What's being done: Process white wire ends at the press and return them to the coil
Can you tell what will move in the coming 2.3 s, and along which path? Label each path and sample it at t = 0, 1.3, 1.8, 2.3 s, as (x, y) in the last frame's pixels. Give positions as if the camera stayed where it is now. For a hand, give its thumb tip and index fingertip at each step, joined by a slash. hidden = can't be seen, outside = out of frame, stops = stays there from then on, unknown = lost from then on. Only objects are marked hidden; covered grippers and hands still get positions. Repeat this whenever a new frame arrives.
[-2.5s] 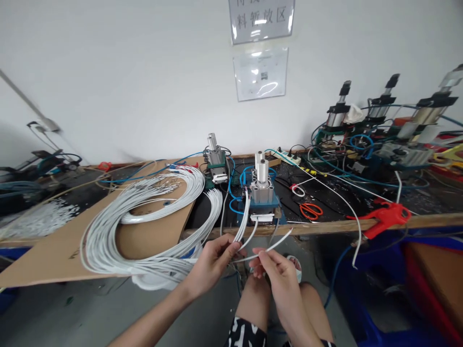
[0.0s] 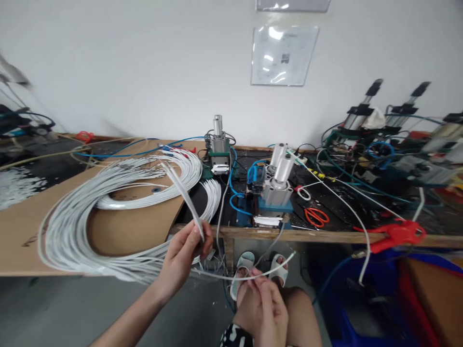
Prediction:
bunch of white wires: (198, 224) (219, 228) (212, 225) (201, 214)
single white wire: (256, 277) (254, 302) (235, 290) (218, 279)
left hand: (201, 226)/(208, 237) (224, 236)/(228, 246) (216, 235)/(222, 245) (207, 218)/(213, 226)
right hand: (260, 281)/(252, 279) (264, 315)/(255, 316) (254, 260)/(253, 261) (226, 261)/(226, 266)

